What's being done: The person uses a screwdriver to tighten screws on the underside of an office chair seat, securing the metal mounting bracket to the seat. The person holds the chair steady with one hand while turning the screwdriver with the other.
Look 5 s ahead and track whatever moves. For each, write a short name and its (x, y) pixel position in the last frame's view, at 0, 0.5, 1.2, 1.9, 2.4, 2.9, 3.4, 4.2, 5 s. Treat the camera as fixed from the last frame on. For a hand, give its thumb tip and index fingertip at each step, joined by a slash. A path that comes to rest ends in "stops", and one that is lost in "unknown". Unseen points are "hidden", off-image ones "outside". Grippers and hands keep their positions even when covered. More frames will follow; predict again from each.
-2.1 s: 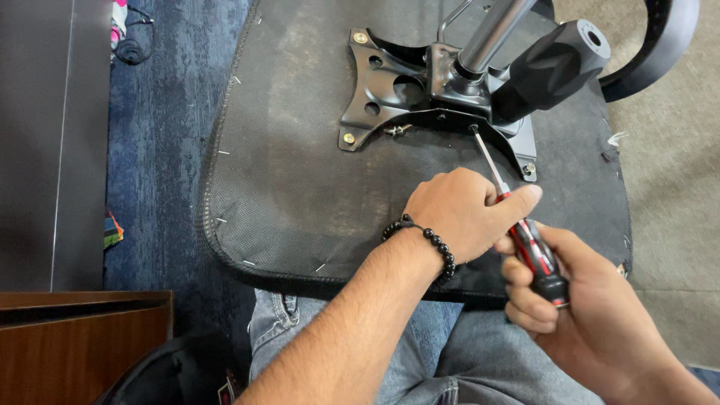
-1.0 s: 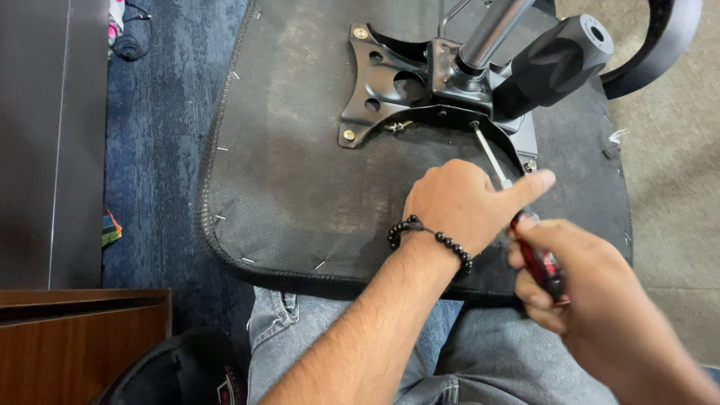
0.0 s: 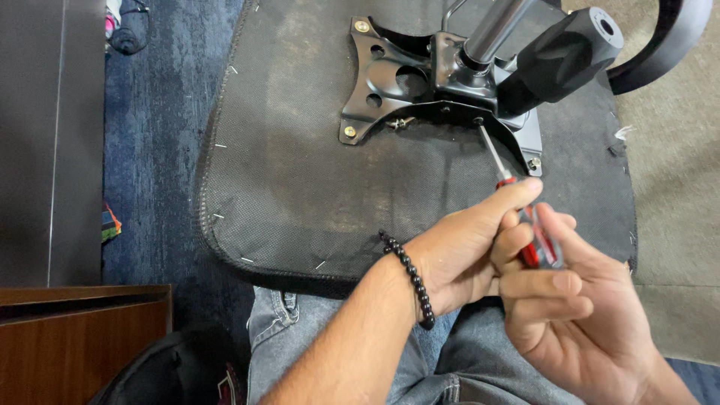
red and black screwdriver: (524, 214) (528, 203) (514, 215) (511, 212) (507, 213) (516, 210) (502, 213) stops
left hand: (530, 183)/(553, 230) (536, 164)/(538, 201) (521, 167)/(539, 214) (501, 162)/(528, 189) (501, 160)/(522, 175) (513, 149)/(521, 164) (505, 160)/(494, 181) (504, 152)/(492, 187) (493, 160)/(500, 185)
right hand: (551, 211)/(516, 226) (554, 213)/(546, 225) (534, 199)/(509, 228) (534, 216)/(496, 231) (535, 229)/(491, 242) (546, 209)/(499, 234) (509, 231)/(494, 250) (523, 208)/(491, 233) (522, 210)/(487, 232)

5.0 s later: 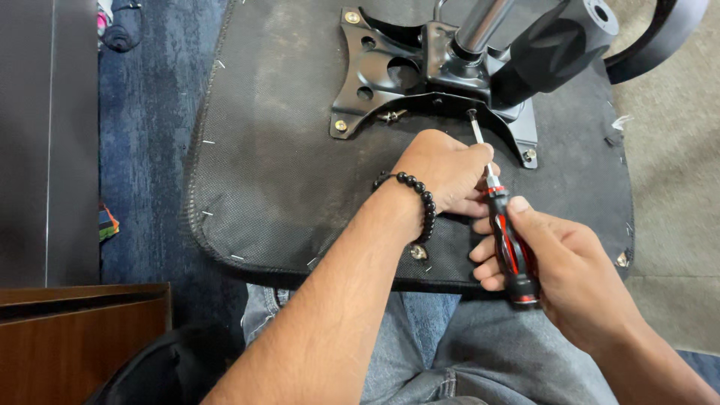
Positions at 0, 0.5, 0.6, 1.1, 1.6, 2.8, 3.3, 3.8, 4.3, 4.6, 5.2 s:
red and black screwdriver: (498, 205) (493, 204) (491, 205) (499, 200) (498, 202) (491, 202) (494, 201) (497, 201) (512, 201) stops
left hand: (487, 151)/(494, 176) (493, 150)/(493, 181) (494, 150)/(495, 180) (494, 166)/(496, 181) (497, 161)/(496, 181) (496, 152)/(485, 184) (488, 149)/(497, 173) (488, 142)/(494, 170) (515, 152)/(506, 190) (513, 158)/(504, 187) (535, 174)/(499, 202)
right hand: (516, 201)/(481, 224) (516, 216)/(481, 239) (511, 217)/(480, 239) (519, 205)/(483, 227) (524, 203)/(479, 224) (490, 231)/(488, 242) (502, 223)/(497, 236) (521, 214)/(495, 231) (540, 203)/(508, 221) (526, 212)/(510, 207) (530, 219)/(523, 216)

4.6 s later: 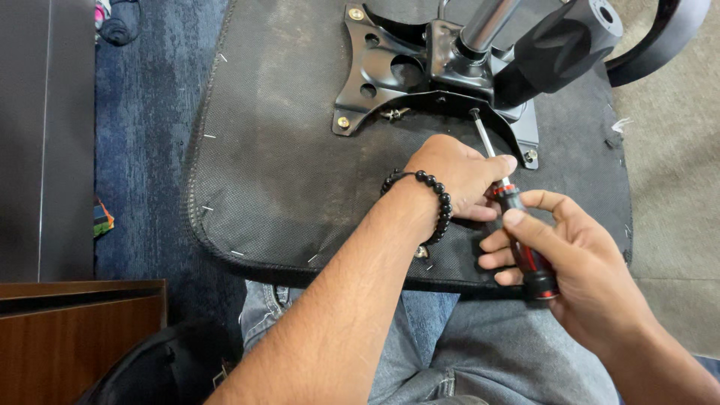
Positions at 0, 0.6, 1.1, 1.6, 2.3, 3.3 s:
left hand: (512, 159)/(502, 187) (534, 174)/(498, 203) (522, 187)/(508, 202) (524, 186)/(503, 207) (524, 188)/(505, 206) (519, 182)/(497, 201)
right hand: (524, 212)/(508, 208) (528, 220)/(521, 217) (545, 205)/(506, 225) (547, 219)/(511, 238) (527, 212)/(490, 246) (522, 220)/(501, 238)

